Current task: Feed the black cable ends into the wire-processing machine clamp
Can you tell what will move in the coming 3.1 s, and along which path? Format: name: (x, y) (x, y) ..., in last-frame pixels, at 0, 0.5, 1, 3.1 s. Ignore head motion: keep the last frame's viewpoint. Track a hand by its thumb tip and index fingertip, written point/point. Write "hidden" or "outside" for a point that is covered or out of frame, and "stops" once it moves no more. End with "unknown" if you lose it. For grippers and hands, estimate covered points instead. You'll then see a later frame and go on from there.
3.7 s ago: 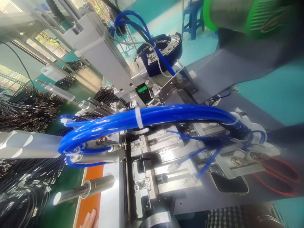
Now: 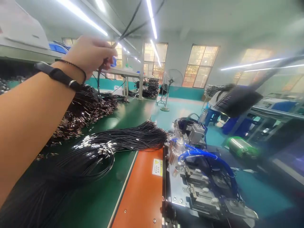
black cable with metal connector: (107, 56) (232, 218) hidden outside
left hand: (117, 53)/(113, 60) outside/(213, 225) unknown

